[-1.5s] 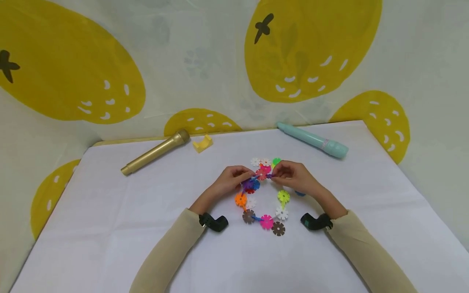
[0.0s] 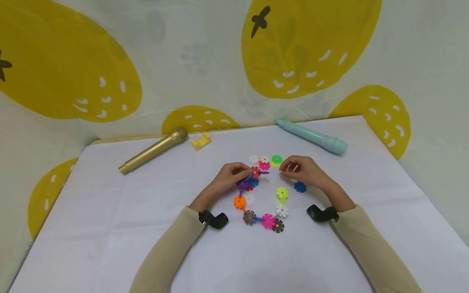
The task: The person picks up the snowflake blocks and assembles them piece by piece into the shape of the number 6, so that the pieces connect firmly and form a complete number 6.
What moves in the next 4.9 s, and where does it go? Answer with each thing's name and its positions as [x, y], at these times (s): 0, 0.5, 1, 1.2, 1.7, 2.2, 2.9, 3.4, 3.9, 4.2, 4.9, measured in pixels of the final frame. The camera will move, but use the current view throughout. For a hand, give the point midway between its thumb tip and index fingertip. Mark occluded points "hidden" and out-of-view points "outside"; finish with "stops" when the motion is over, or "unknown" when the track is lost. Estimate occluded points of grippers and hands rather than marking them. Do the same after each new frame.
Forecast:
blue snowflake block: [300, 186] [300, 186] [298, 185] [298, 185] [294, 182] [282, 175] [274, 172] [270, 173] [269, 172] [268, 170] [265, 167]
right hand: [286, 173] [298, 180] [303, 187] [304, 187] [297, 181] [288, 173] [280, 168] [277, 169] [276, 169] [276, 168] [274, 179]

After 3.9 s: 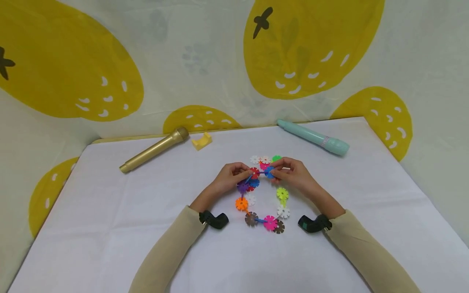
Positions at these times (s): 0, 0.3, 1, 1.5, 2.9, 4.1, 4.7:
white snowflake block: [251, 199] [251, 199] [251, 199] [251, 199] [254, 198] [275, 169] [272, 170]
right hand: [277, 170] [277, 169] [275, 180] [266, 195] [263, 197] [282, 172] [280, 173]

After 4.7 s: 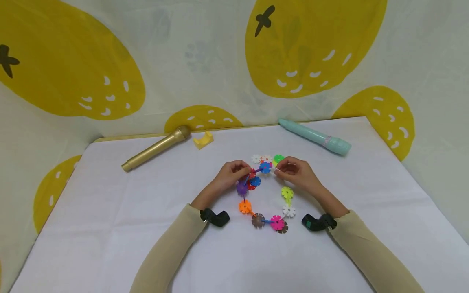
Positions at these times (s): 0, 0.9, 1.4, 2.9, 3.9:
purple snowflake block: [258, 170] [251, 179] [251, 179] [250, 178] hidden
blue snowflake block: [265, 168] [257, 175] stops
white snowflake block: [273, 169] [266, 176] [264, 174] [265, 172] [265, 176]
right hand: [281, 172] [274, 177] [272, 175] [289, 183] [279, 173]

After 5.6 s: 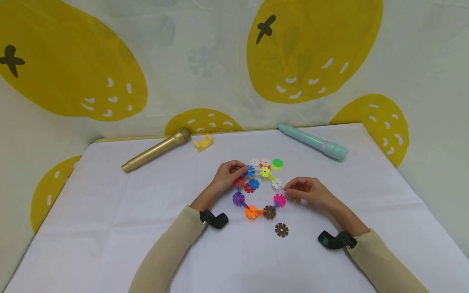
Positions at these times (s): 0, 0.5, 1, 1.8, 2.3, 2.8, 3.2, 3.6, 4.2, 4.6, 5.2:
multicolored snowflake block chain: [259, 193] [259, 193] [259, 194] [260, 194] [260, 195] [261, 196] [261, 196] [261, 200] stops
blue snowflake block: [250, 171] [251, 171] [252, 172] [252, 172] [253, 173] [254, 174] [254, 175] [255, 177] stops
white snowflake block: [257, 171] [258, 171] [259, 172] [260, 172] [260, 173] [261, 174] [261, 175] [263, 178] stops
brown snowflake block: [281, 230] [281, 230] [282, 230] [287, 229] [291, 224] [281, 200] [277, 184] [274, 171] [264, 169] [263, 173] [263, 174]
right hand: [292, 191] [291, 218] [289, 230] [293, 229] [299, 222] [289, 200] [284, 183] [281, 170] [272, 168] [272, 172] [271, 174]

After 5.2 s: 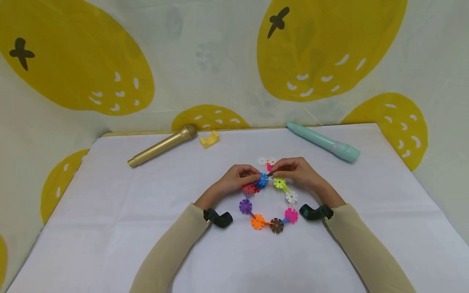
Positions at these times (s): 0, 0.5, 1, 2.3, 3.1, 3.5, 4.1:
multicolored snowflake block chain: [268, 203] [268, 204] [266, 206] [258, 210] stops
blue snowflake block: [263, 179] [262, 179] [261, 179] [252, 184] stops
white snowflake block: [271, 180] [270, 181] [270, 181] [260, 186] stops
brown snowflake block: [270, 174] [269, 174] [268, 176] [258, 180] stops
blue snowflake block: [260, 184] [260, 184] [260, 184] [264, 181] [267, 173] stops
left hand: [264, 177] [264, 178] [263, 178] [253, 183] stops
right hand: [278, 174] [277, 176] [275, 176] [269, 180] [272, 168] stops

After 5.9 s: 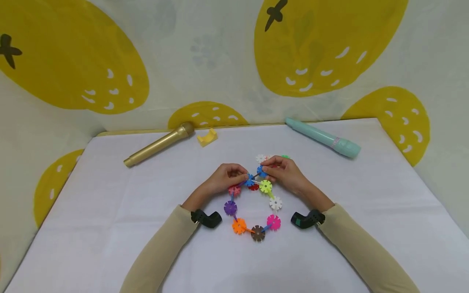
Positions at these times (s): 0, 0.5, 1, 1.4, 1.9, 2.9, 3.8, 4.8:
purple snowflake block: [242, 185] [239, 190] [235, 190] [237, 189] [237, 188] [236, 191] [236, 194] [238, 194]
blue snowflake block: [250, 181] [247, 187] [244, 186] [244, 185] [243, 183] [241, 185] stops
brown snowflake block: [256, 176] [253, 180] [249, 181] stops
blue snowflake block: [262, 172] [259, 176] [256, 175] [256, 174] [254, 169] stops
red snowflake block: [254, 186] [254, 186] [254, 186] [255, 181] [262, 173] [260, 170] stops
right hand: [267, 168] [265, 171] [264, 184] [268, 183] [268, 175] [268, 171] [268, 173] [267, 169]

